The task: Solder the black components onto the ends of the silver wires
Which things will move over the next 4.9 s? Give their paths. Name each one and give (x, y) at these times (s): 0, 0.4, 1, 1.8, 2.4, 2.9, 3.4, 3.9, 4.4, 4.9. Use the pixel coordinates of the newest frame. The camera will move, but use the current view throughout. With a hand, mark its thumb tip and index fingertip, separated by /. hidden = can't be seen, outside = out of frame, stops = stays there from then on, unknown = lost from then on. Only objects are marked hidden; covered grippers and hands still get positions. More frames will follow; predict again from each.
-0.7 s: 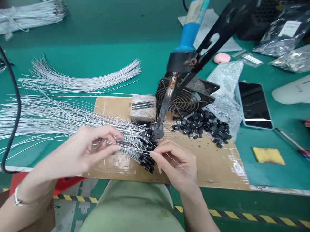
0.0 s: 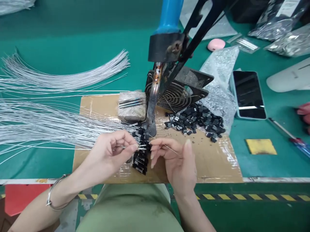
thin solder wire: (170, 149) (167, 155) (169, 154) (169, 154) (168, 154) (169, 155) (173, 153) (172, 155) (178, 154) (218, 167)
left hand: (140, 145)/(135, 154) (141, 144)/(136, 150) (140, 145)/(135, 152) (138, 144)/(137, 150) (138, 142)/(136, 148) (139, 143)/(137, 149) (139, 145)/(137, 153) (139, 144)/(138, 150) (137, 140)/(137, 144) (136, 142)/(137, 145)
right hand: (182, 139)/(151, 146) (150, 145)/(143, 144) (147, 146)/(143, 145) (148, 143)/(144, 146) (148, 143)/(144, 143) (148, 145)/(145, 146) (147, 147)/(146, 150) (150, 144)/(146, 146) (174, 141)/(160, 140) (188, 134)/(189, 134)

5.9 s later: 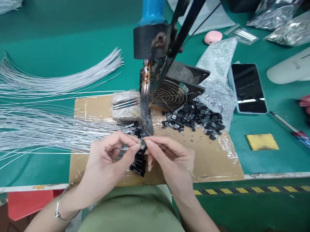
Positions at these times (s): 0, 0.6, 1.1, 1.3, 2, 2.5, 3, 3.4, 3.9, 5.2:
thin solder wire: (174, 157) (174, 157) (174, 164) (175, 164) (172, 158) (172, 158) (172, 160) (172, 160) (172, 162) (169, 161)
small black component: (143, 142) (143, 141) (143, 137) (144, 136) (143, 130) stops
left hand: (139, 146)/(138, 152) (139, 143)/(138, 150) (140, 137)/(138, 142) (141, 135)/(138, 139) (139, 130)/(137, 132) (140, 130)/(138, 133) stops
right hand: (146, 142)/(145, 139) (147, 140)/(144, 140) (163, 146)/(161, 154) (158, 146)/(160, 155) (153, 141)/(157, 149) (154, 140)/(158, 150) (152, 142)/(156, 150) (152, 141)/(156, 150) (153, 143)/(157, 151) (151, 143)/(153, 150)

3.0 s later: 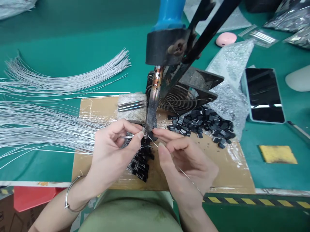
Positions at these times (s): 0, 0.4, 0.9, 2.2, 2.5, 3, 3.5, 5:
right hand: (158, 147)/(162, 157) (157, 146)/(161, 156) (158, 148)/(162, 158) (156, 148)/(158, 157) (156, 148)/(158, 157) (156, 147)/(158, 155) (155, 147)/(157, 154) (154, 146)/(155, 152)

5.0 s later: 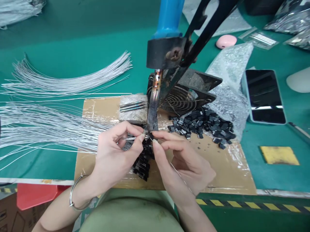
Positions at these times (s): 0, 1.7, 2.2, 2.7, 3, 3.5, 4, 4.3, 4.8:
thin solder wire: (173, 166) (173, 166) hidden hidden hidden (225, 149) (226, 152) (212, 161) (181, 181)
small bunch of silver wires: (88, 152) (88, 153) (83, 155) (77, 156) (74, 156) hidden hidden hidden hidden
small black component: (150, 136) (149, 138) (143, 139) (138, 150) (136, 145) hidden hidden hidden hidden
small bunch of silver wires: hidden hidden hidden hidden hidden (73, 97) (58, 84) (73, 135) (90, 157)
left hand: (143, 136)/(143, 141) (143, 137)/(143, 143) (137, 143)/(136, 148) (131, 150)/(131, 155) (124, 147)/(130, 150) (106, 94)/(111, 96) (90, 71)/(87, 72) (102, 134)/(106, 140) (121, 162)/(129, 162)

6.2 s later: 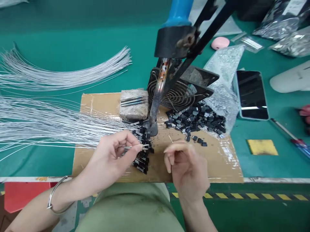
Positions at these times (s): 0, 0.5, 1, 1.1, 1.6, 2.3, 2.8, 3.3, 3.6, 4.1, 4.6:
thin solder wire: (178, 153) (175, 165) (173, 162) (173, 162) (177, 159) (174, 160) (173, 159) (173, 160) (172, 159) (175, 158) (176, 158)
right hand: (184, 146)/(164, 154) (156, 147)/(147, 147) (148, 148)/(144, 146) (148, 148)/(145, 147) (149, 148)/(147, 151) (150, 145)/(147, 149) (152, 145)/(147, 148) (153, 145)/(147, 144) (148, 145)/(145, 146) (151, 146)/(148, 150) (151, 146)/(148, 149)

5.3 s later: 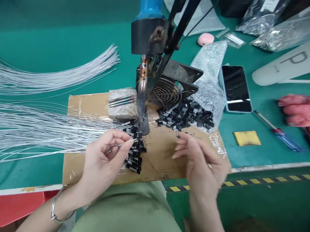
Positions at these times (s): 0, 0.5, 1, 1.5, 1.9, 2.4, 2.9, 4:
thin solder wire: (208, 164) (219, 169) (229, 172) (237, 172) (236, 174) (241, 174) (195, 158) (168, 156)
small black component: (178, 136) (192, 136) (200, 139) (198, 142) (196, 144) (194, 143) (164, 144) (141, 142)
left hand: (130, 142)/(131, 145) (130, 144)/(132, 148) (128, 142)/(130, 146) (129, 143)/(132, 148) (129, 141)/(130, 144) (130, 142)/(129, 146) (131, 144)/(132, 149) (136, 144)/(137, 151)
right hand: (189, 140)/(182, 135) (194, 139)/(196, 136) (200, 138)/(203, 137) (202, 139)/(203, 142) (207, 140)/(205, 141) (195, 142)/(200, 144) (163, 140)/(163, 141) (143, 141)/(144, 145)

